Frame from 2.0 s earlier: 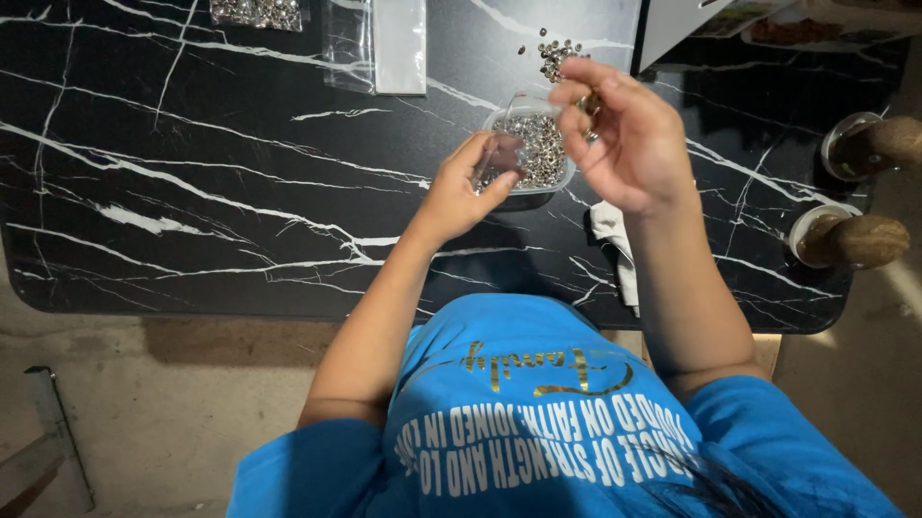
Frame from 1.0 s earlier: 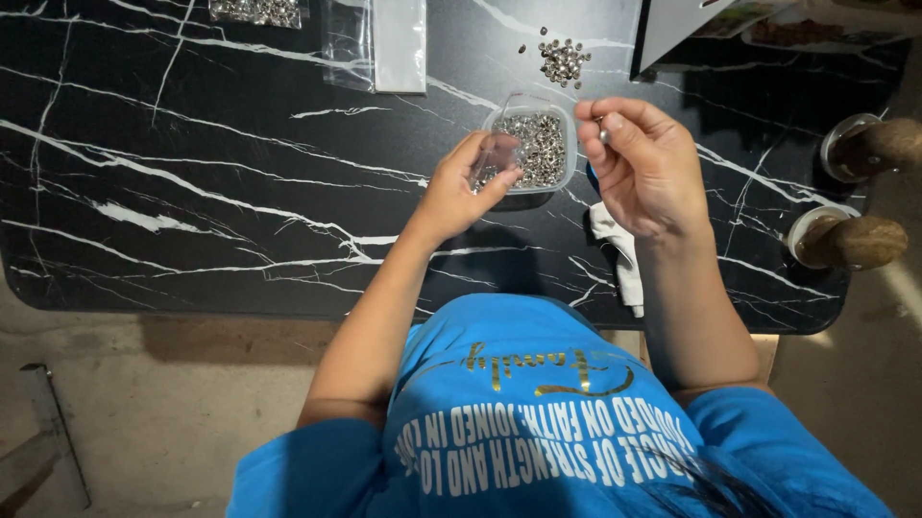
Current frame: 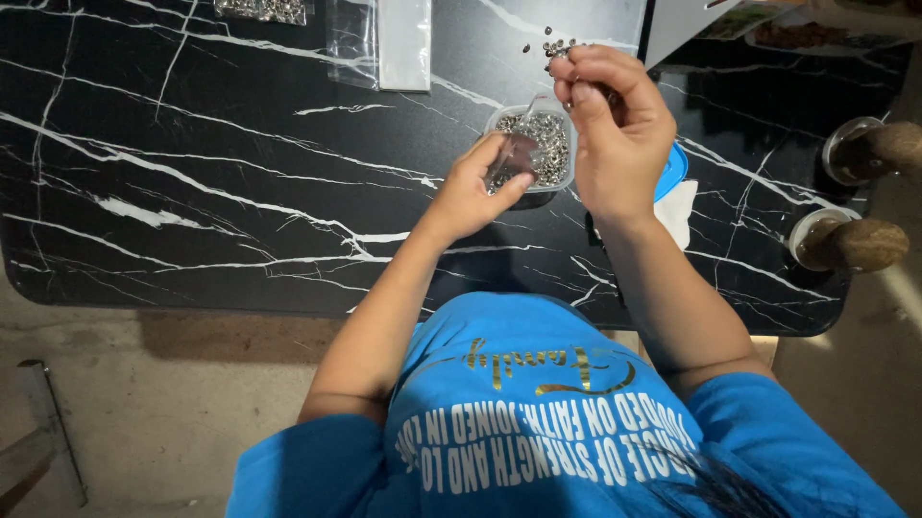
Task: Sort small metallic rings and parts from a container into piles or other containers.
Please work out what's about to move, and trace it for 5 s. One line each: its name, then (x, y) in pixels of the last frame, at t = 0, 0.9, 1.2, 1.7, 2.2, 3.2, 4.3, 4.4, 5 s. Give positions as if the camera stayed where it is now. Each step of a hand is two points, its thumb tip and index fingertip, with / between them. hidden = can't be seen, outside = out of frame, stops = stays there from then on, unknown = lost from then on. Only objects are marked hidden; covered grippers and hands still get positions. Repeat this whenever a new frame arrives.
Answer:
handful of small metal rings and parts: (573, 99) (613, 106) (581, 124) (590, 123) (600, 122) (601, 143) hidden hidden (597, 136)
right hand: (582, 86)/(584, 67) (614, 118)/(605, 63) (601, 114)/(582, 99) (568, 126)/(541, 110) (637, 88)/(589, 66) (604, 149)/(584, 111) (608, 126)/(579, 103) (601, 130)/(595, 114) (644, 79)/(590, 81)

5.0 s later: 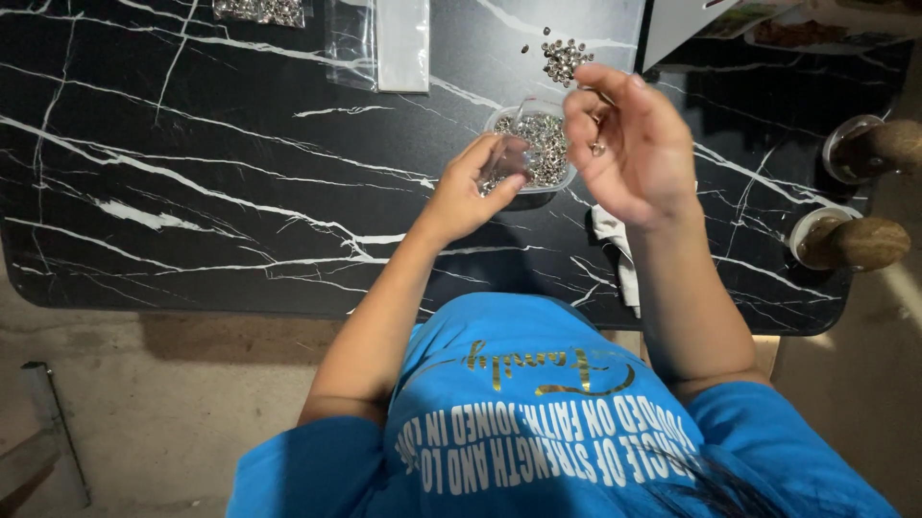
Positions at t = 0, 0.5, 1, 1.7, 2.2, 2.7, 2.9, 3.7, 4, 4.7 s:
small clear plastic bag with metal parts: (509, 151) (505, 151) (509, 155) (493, 153) (488, 153) (492, 154) (490, 155) (494, 145) stops
handful of small metal rings and parts: (596, 135) (613, 157) hidden hidden hidden hidden hidden hidden hidden hidden
left hand: (519, 184)/(522, 145) (520, 182)/(520, 147) (529, 183)/(529, 150) (508, 180)/(509, 148) (503, 180)/(501, 150) (506, 174)/(506, 143) (507, 175)/(504, 147) (509, 171)/(508, 140) stops
right hand: (644, 78)/(589, 80) (616, 124)/(589, 72) (547, 138)/(541, 91) (599, 51)/(594, 21) (599, 40)/(592, 19) (518, 165)/(520, 145) (519, 168)/(524, 156) (570, 105)/(552, 108) (567, 104)/(545, 106) (563, 120)/(545, 120)

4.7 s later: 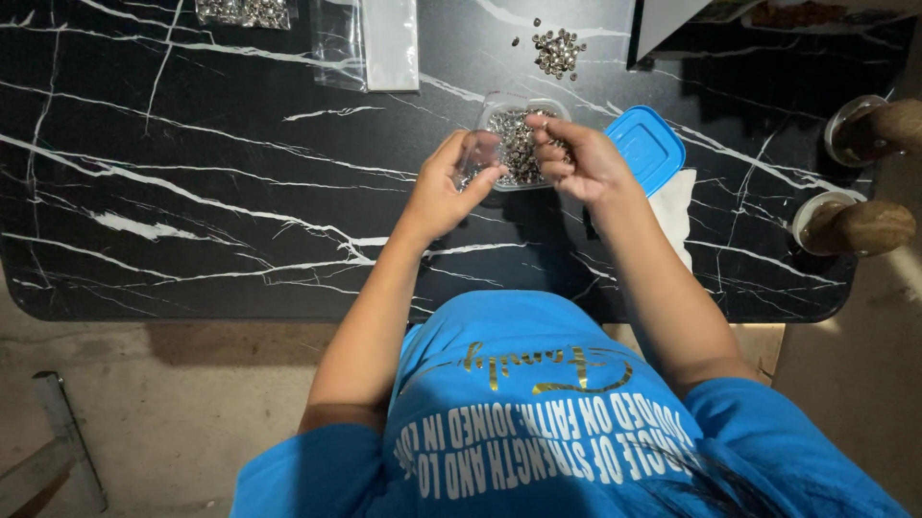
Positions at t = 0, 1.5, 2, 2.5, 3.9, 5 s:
handful of small metal rings and parts: (559, 144) (565, 140) (568, 139) (581, 131) hidden (580, 156)
right hand: (553, 120)/(535, 120) (563, 109)/(544, 100) (573, 103)/(549, 116) (540, 121)/(535, 126) (545, 114)/(527, 112) (575, 129)/(569, 124)

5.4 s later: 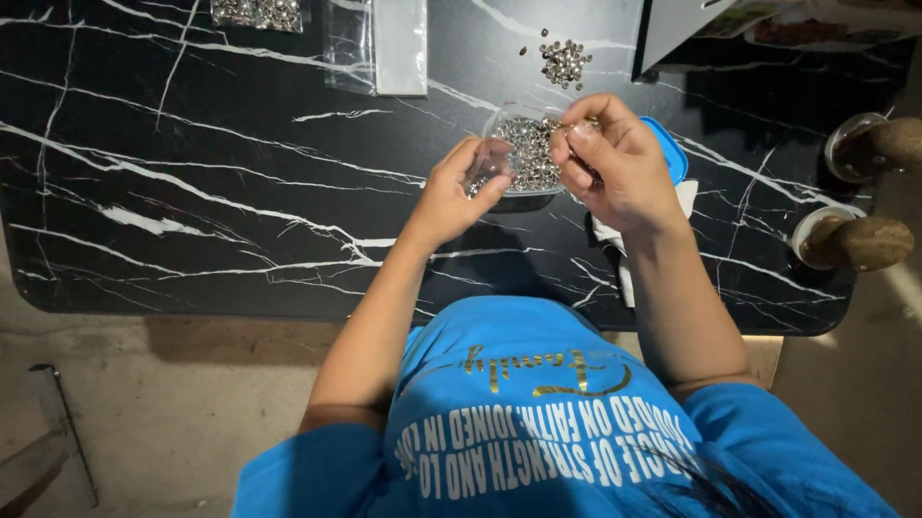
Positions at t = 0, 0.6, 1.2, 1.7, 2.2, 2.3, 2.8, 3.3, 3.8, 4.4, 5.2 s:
small clear plastic bag with metal parts: (493, 155) (501, 156) (493, 149) (496, 148) (501, 151) (501, 152) (505, 150) stops
handful of small metal rings and parts: (582, 151) (587, 131) (595, 142) (593, 151) (589, 147) (588, 141) (597, 153) (596, 135) (605, 155) (619, 139) (612, 145)
left hand: (506, 182)/(507, 148) (513, 186)/(518, 151) (504, 177)/(506, 145) (509, 175)/(511, 143) (513, 179)/(516, 146) (513, 180)/(514, 148) (516, 177)/(519, 145) (518, 180)/(521, 147) stops
right hand: (579, 129)/(565, 119) (558, 122)/(547, 124) (582, 121)/(578, 97) (591, 114)/(576, 114) (580, 107)/(562, 108) (591, 103)/(570, 112) (592, 112)/(569, 106) (562, 131)/(551, 112) (596, 126)/(580, 114) (594, 141)/(593, 123) (572, 135)/(558, 126)

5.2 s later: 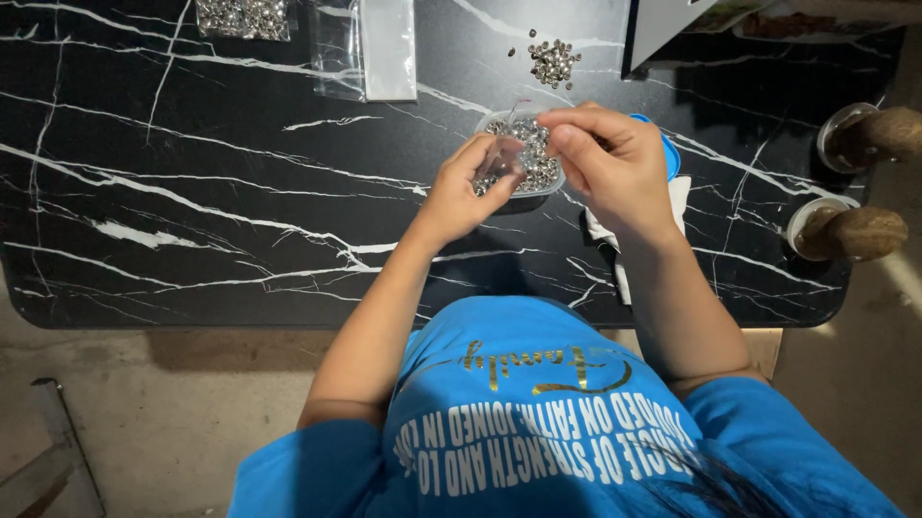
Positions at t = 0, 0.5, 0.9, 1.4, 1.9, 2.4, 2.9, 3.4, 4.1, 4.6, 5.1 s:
small clear plastic bag with metal parts: (503, 152) (490, 154) (473, 137) (498, 141) (505, 147) (505, 147) (499, 142) stops
handful of small metal rings and parts: (601, 142) (600, 145) (597, 149) (591, 147) (590, 120) (589, 128) (587, 135) (591, 147) (587, 150) (583, 119) (589, 124)
left hand: (513, 180)/(519, 146) (503, 169)/(506, 143) (465, 141)/(484, 116) (508, 167)/(499, 121) (517, 177)/(512, 131) (518, 179)/(513, 131) (508, 173)/(504, 129) (508, 170)/(500, 125) (512, 170)/(503, 125) (514, 175)/(507, 127) (509, 175)/(500, 131)
right hand: (561, 134)/(547, 126) (599, 119)/(579, 103) (599, 111)/(588, 112) (581, 107)/(573, 101) (558, 114)/(555, 100) (560, 115)/(545, 104) (602, 100)/(550, 89) (603, 111)/(575, 132) (582, 128)/(566, 123) (547, 116)/(549, 113) (591, 87)/(555, 90)

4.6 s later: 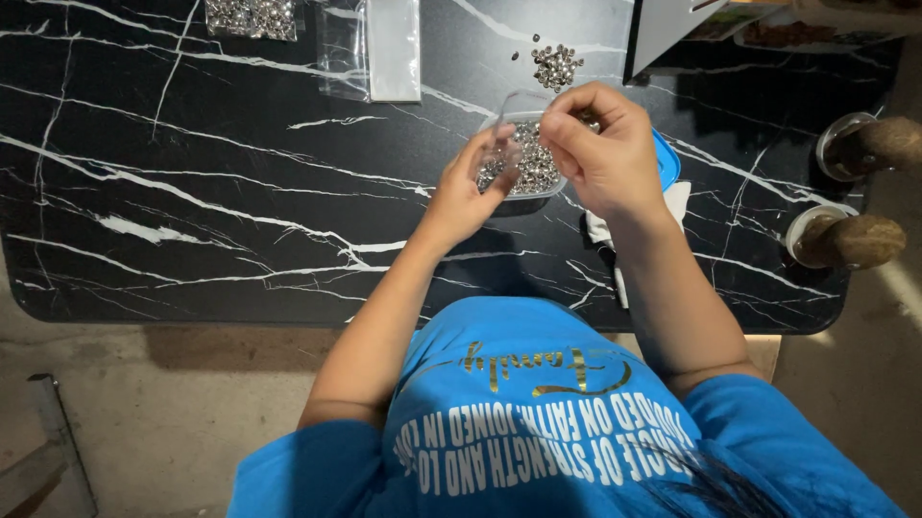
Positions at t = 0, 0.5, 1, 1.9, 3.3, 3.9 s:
small clear plastic bag with metal parts: (503, 145) (497, 147) (485, 155) (498, 147) (484, 146) (492, 147)
handful of small metal rings and parts: (588, 122) (594, 128) (586, 97) (578, 125) (569, 141) (561, 131)
right hand: (552, 119)/(554, 116) (596, 91)/(560, 93) (581, 75)/(572, 64) (534, 121)/(520, 112) (555, 107)/(538, 97) (548, 117)/(529, 109)

